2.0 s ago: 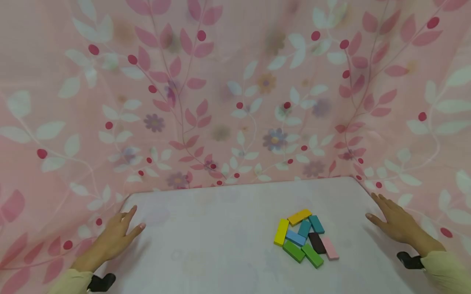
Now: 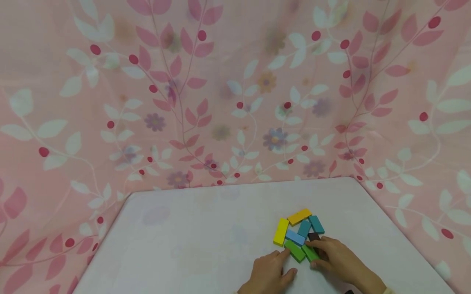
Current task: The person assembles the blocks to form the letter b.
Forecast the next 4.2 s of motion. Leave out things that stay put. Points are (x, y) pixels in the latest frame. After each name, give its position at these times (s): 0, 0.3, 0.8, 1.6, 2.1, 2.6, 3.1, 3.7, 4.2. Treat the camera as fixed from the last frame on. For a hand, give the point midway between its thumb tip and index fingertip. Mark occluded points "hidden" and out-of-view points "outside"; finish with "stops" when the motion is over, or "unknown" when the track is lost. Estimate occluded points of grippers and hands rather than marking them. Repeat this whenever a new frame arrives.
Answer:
green block: (294, 250) (296, 250) (295, 250) (291, 254) (269, 259) (245, 261) (232, 261) (227, 260) (228, 259)
green block: (311, 254) (310, 254) (312, 259) (307, 270) (283, 283) (260, 284) (242, 282) (231, 281) (230, 279)
left hand: (295, 263) (300, 260) (298, 251) (293, 256) (270, 261) (246, 263) (231, 264) (226, 262) (228, 261)
right hand: (306, 259) (307, 260) (309, 262) (304, 272) (281, 287) (258, 287) (240, 284) (226, 284) (225, 284)

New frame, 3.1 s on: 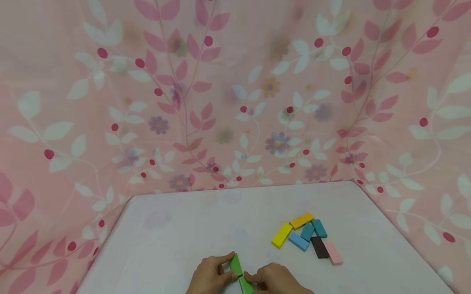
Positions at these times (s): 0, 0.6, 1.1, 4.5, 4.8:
green block: (246, 286) (235, 285) (234, 283) stops
left hand: (235, 268) (230, 266) (232, 265) (235, 277) (236, 278)
right hand: (244, 288) (231, 288) (229, 288) (231, 287) (239, 274)

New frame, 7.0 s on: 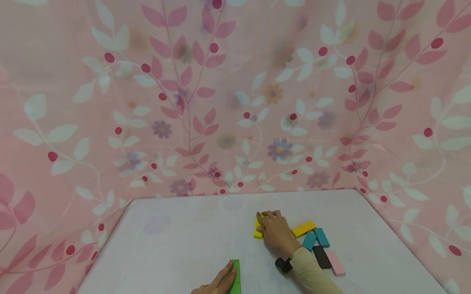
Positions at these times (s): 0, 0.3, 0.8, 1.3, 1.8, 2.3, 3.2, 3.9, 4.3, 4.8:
yellow block: (259, 226) (252, 226) (238, 231) (234, 240) (234, 245) stops
right hand: (256, 223) (249, 222) (234, 229) (229, 238) (228, 244) (228, 243) (228, 244) (229, 244) (234, 237) (282, 214)

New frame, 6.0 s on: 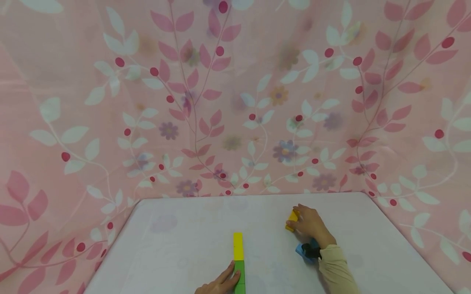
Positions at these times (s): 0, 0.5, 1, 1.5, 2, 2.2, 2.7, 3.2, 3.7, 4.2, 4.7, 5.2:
orange block: (292, 220) (290, 217) (277, 213) (257, 210) (240, 213) (236, 216) (236, 219) stops
right hand: (290, 218) (291, 218) (278, 213) (258, 210) (239, 214) (236, 216) (236, 220) stops

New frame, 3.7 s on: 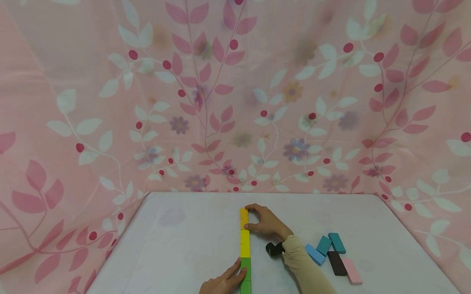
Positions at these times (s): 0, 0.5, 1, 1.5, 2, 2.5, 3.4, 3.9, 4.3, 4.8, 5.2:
light blue block: (316, 254) (316, 254) (316, 254) (316, 254) (316, 254) (316, 254) (313, 256) (311, 254) (308, 253) (298, 247) (283, 244)
right hand: (243, 219) (244, 219) (244, 220) (244, 219) (245, 218) (268, 228) (313, 254) (306, 248) (314, 254) (302, 249) (289, 247)

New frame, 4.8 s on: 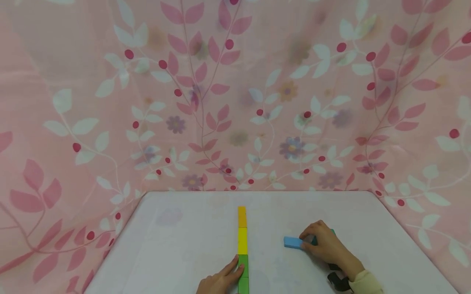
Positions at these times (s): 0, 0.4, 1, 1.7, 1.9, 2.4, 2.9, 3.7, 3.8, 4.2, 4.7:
light blue block: (294, 243) (279, 240) (264, 239) (258, 239) stops
right hand: (298, 245) (285, 243) (270, 243) (264, 240) (263, 239) (263, 238) (261, 238) (306, 231) (308, 234) (309, 234) (313, 238)

